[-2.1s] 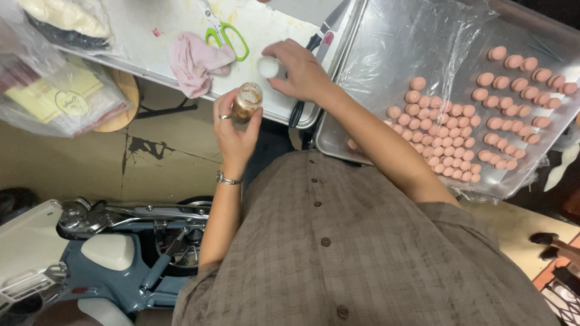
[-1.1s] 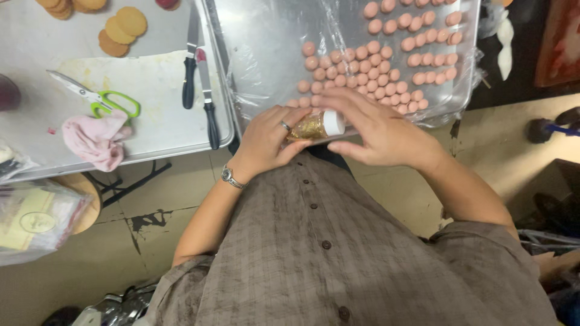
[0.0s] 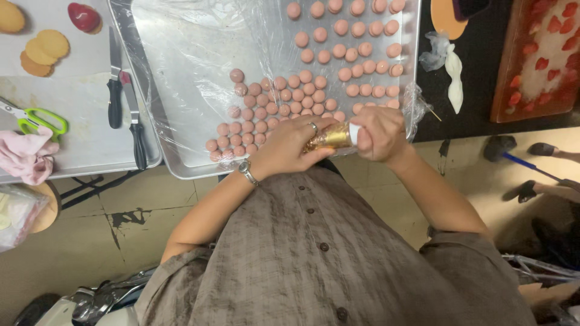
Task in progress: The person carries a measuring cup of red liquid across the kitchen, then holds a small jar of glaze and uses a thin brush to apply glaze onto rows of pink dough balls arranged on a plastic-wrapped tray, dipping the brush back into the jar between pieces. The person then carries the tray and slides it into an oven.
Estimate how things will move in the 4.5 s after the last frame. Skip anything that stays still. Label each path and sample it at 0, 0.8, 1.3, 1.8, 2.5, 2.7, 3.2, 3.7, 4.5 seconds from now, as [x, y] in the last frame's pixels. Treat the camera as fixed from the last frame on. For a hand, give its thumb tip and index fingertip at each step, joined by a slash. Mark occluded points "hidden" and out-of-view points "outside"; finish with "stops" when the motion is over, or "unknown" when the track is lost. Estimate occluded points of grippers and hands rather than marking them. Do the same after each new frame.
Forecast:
small jar of gold flakes: [333, 137] [313, 51] [209, 48] [219, 53] [219, 54] [222, 62] [141, 157] [34, 316] outside
white jar lid: [356, 134] [345, 54] hidden hidden [252, 50] [260, 58] [146, 184] [49, 292] outside
metal tray of pink macarons: [270, 77] [270, 77] [270, 77] [270, 77] [280, 69] [282, 69] [207, 144] [84, 283] outside
clear plastic wrap sheet: [210, 77] [211, 75] [208, 84] [212, 84] [223, 83] [224, 83] [156, 176] [69, 323] outside
left hand: [331, 154]/[335, 122] [260, 14]/[250, 16] outside [310, 14]/outside [158, 134]/[159, 143] [164, 149]/[166, 160] [136, 246]/[136, 247] outside outside
right hand: [355, 130]/[354, 120] [340, 59]/[347, 41] [258, 47]/[249, 19] [411, 51]/[419, 39] [403, 29]/[408, 49] [419, 38]/[415, 48] [347, 62]/[350, 74] [120, 159]/[133, 160] outside

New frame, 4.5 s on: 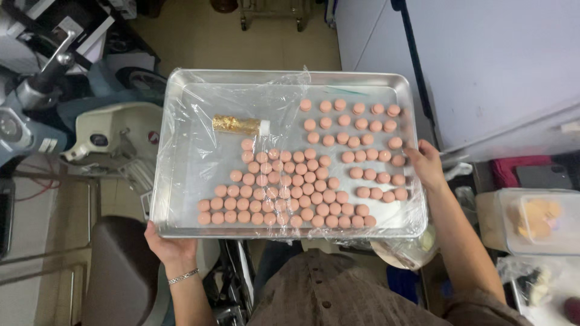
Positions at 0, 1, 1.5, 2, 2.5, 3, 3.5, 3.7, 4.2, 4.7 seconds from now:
small jar of gold flakes: [238, 125] [258, 26] [219, 5] outside outside outside outside outside outside outside
white jar lid: [265, 128] [278, 26] [240, 16] [173, 2] outside outside [292, 3] [304, 5] outside outside
metal tray of pink macarons: [290, 156] [295, 12] outside outside outside outside outside outside outside outside
clear plastic wrap sheet: [236, 154] [252, 37] [213, 12] outside outside outside outside outside outside outside
dark-edged refrigerator door: [367, 41] [367, 41] [382, 20] [325, 10] outside outside outside outside outside outside
left hand: [149, 222]/[165, 195] [224, 75]/[228, 84] [175, 61]/[181, 74] [123, 50]/[129, 62] [150, 28]/[155, 32] [194, 23]/[197, 29] [228, 29]/[222, 32] [250, 28]/[244, 31] outside outside
right hand: [401, 141]/[403, 144] outside outside outside outside outside [389, 2]/[390, 7] outside/[392, 2] outside outside

